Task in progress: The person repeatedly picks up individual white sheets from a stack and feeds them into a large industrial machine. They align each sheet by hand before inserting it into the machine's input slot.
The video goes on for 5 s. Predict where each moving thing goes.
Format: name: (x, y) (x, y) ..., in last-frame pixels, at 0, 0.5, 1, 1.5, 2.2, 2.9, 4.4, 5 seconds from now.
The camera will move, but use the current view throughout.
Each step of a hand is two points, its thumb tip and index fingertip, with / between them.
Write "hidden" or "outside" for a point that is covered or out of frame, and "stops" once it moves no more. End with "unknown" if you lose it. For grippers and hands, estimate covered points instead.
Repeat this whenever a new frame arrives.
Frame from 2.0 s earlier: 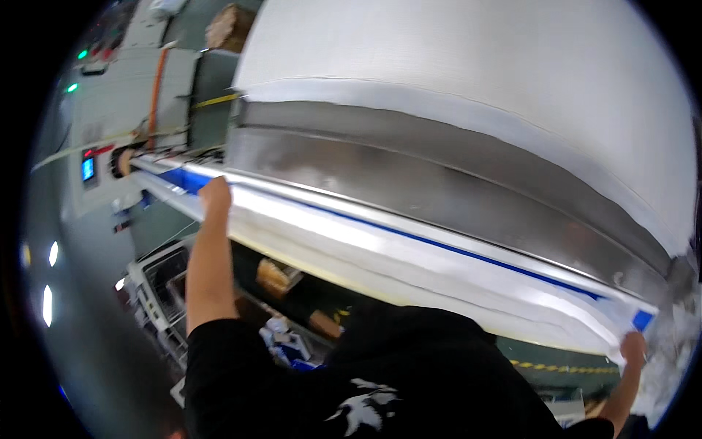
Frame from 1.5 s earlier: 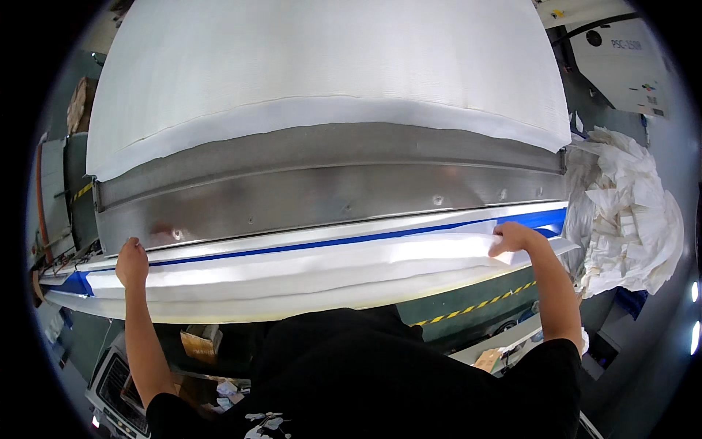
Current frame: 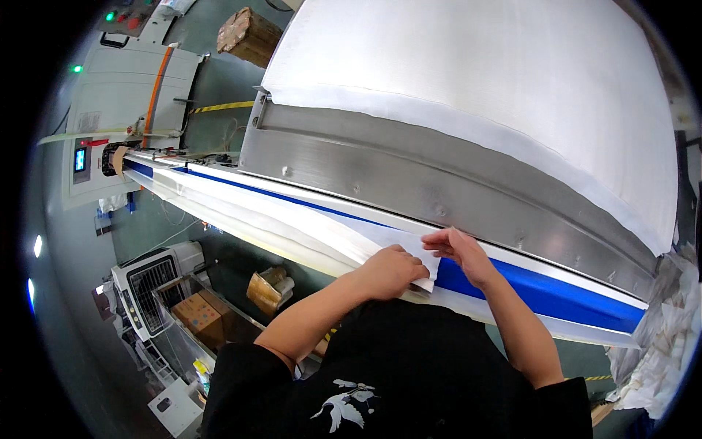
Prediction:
long white bundle of folded sheets: hidden hidden hidden hidden (363, 104) (375, 117) (527, 172) (486, 240)
left hand: (407, 283)/(420, 278) (405, 243)/(410, 226) (326, 140)/(318, 126) (329, 136)/(320, 122) (287, 96)/(277, 79) (290, 109)/(285, 97) (259, 108)/(265, 101) (215, 172)/(225, 168)
right hand: (445, 232)/(427, 241) (451, 244)/(420, 267) (434, 199)/(435, 204) (307, 77)/(313, 78) (306, 69)/(312, 69) (300, 71)/(308, 73) (660, 269)/(661, 257) (656, 319)/(656, 310)

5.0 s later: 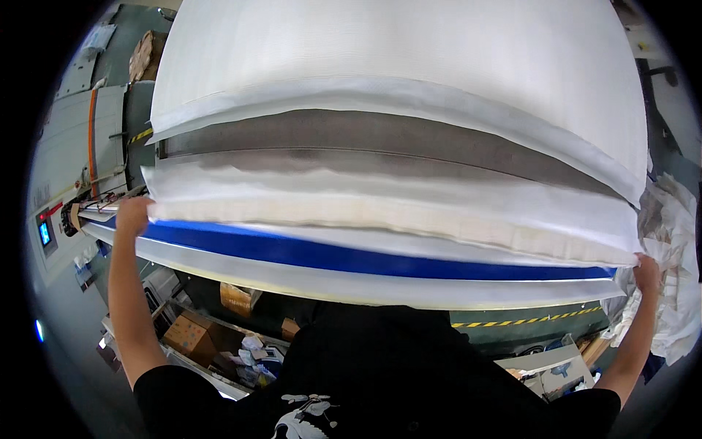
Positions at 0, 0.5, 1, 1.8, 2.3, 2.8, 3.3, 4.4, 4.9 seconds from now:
long white bundle of folded sheets: (395, 217) (376, 259) (379, 260) (256, 244) (256, 244) (256, 244) (256, 244) hidden hidden
long white bundle of folded sheets: hidden hidden hidden hidden hidden hidden (305, 97) (321, 106) (367, 120)
left hand: (141, 212)/(149, 204) (181, 240)/(179, 240) (174, 214)/(170, 204) (204, 152)/(194, 143) (214, 146)/(203, 134) (207, 145)/(193, 133) (184, 123)/(176, 112) (181, 137)/(175, 128) (174, 150)/(175, 125)
right hand: (638, 266)/(637, 256) (607, 287)/(608, 288) (579, 290)/(583, 279) (512, 223)/(517, 221) (202, 98)/(210, 93) (188, 86)/(194, 83) (188, 85)/(194, 82) (331, 113)/(333, 94) (406, 104)/(421, 108)

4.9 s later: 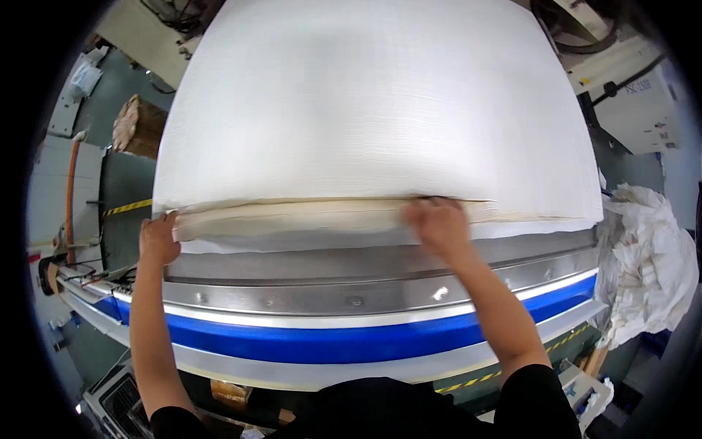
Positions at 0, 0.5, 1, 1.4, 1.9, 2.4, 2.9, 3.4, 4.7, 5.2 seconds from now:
long white bundle of folded sheets: (356, 217) (414, 231) (412, 237) (398, 228) (387, 342) (360, 345) (373, 340) (373, 340) (373, 340) hidden
long white bundle of folded sheets: hidden hidden hidden hidden hidden hidden hidden hidden (320, 187) (364, 207)
left hand: (174, 243)/(174, 216) (160, 219)/(160, 216) (154, 219)/(156, 218) (130, 239)/(135, 230) (178, 337)/(177, 335) (158, 312)/(154, 311) (179, 298)/(175, 287) (225, 240)/(213, 230) (188, 213)/(180, 196) (175, 230)/(177, 205)
right hand: (411, 211)/(421, 211) (576, 212)/(576, 216) (598, 232)/(594, 223) (629, 250)/(627, 239) (594, 308)/(594, 307) (579, 318)/(581, 310) (560, 313)/(560, 307) (429, 258)/(432, 255) (189, 173)/(195, 171) (454, 196)/(462, 204)

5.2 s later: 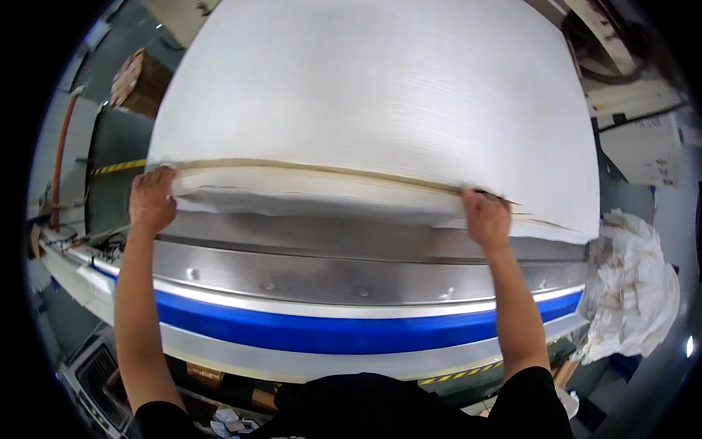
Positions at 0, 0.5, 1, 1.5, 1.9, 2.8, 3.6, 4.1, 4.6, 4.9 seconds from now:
long white bundle of folded sheets: (362, 192) (401, 220) (396, 222) (383, 262) (367, 331) (388, 330) (384, 326) stops
left hand: (166, 199)/(171, 171) (145, 175)/(146, 175) (147, 175)/(152, 168) (114, 258)/(120, 249) (154, 319)/(153, 317) (184, 280)/(181, 266) (198, 258)/(194, 247) (216, 214)/(207, 200) (227, 216)/(214, 202) (229, 217)/(215, 203)
right hand: (467, 194)/(471, 202) (574, 223)/(575, 228) (593, 247)/(590, 237) (608, 286)/(606, 276) (575, 318)/(577, 319) (563, 328)/(566, 318) (560, 308)/(562, 299) (465, 257)/(467, 252) (199, 146)/(204, 144) (191, 136)/(196, 135)

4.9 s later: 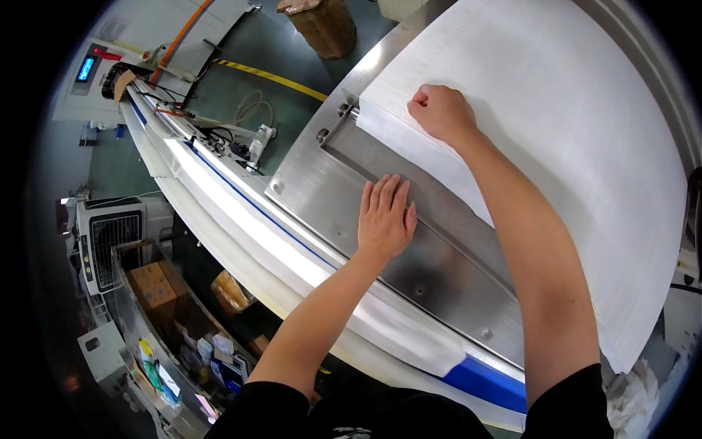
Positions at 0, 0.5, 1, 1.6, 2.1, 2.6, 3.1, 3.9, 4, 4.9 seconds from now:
long white bundle of folded sheets: hidden (468, 188) (472, 197) (538, 266) (554, 305) (568, 302) (487, 361) (431, 352) (411, 341) (476, 369)
left hand: (412, 206)/(406, 183) (395, 147)/(391, 118) (377, 142)/(381, 126) (350, 127)/(367, 116) (315, 98)/(312, 100) (323, 97)/(331, 92) (244, 208)/(254, 202) (251, 230)/(247, 223) (240, 218)/(234, 212) (381, 259)/(382, 250)
right hand: (418, 106)/(419, 107) (420, 106)/(422, 106) (422, 116)/(423, 119) (603, 321)/(596, 328) (613, 372)/(614, 370) (622, 385)/(624, 377) (589, 426)/(590, 421) (565, 430)/(565, 431) (565, 428)/(565, 429) (554, 421)/(556, 417)

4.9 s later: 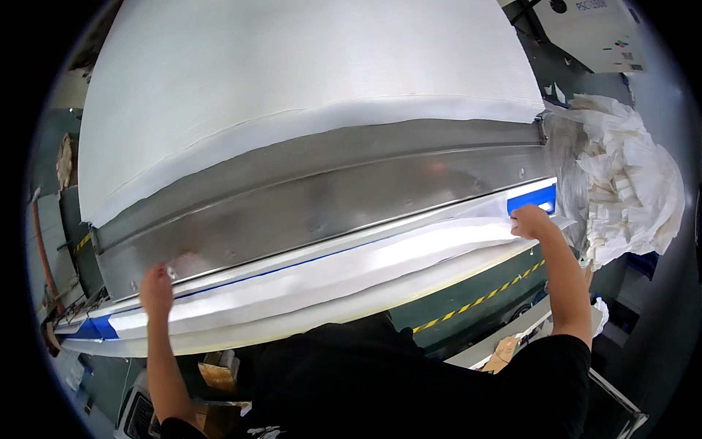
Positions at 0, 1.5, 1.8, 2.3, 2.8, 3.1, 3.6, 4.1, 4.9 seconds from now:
long white bundle of folded sheets: (329, 269) (137, 321) (137, 321) (137, 321) (137, 321) (137, 321) hidden hidden hidden
long white bundle of folded sheets: hidden hidden hidden hidden hidden (144, 188) (148, 191) (196, 165) (312, 144)
left hand: (162, 273)/(161, 267) (190, 247)/(188, 239) (145, 234)/(133, 227) (143, 228)/(133, 222) (125, 227)/(114, 219) (103, 212)/(91, 202) (106, 222)/(98, 218) (105, 238)/(101, 216) (91, 234)/(92, 232)
right hand: (517, 230)/(517, 223) (325, 245)/(332, 240) (224, 224)/(230, 217) (103, 189)/(107, 184) (102, 180)/(107, 177) (102, 180)/(107, 176) (100, 182)/(106, 178) (227, 136)/(250, 136) (527, 123)/(527, 117)

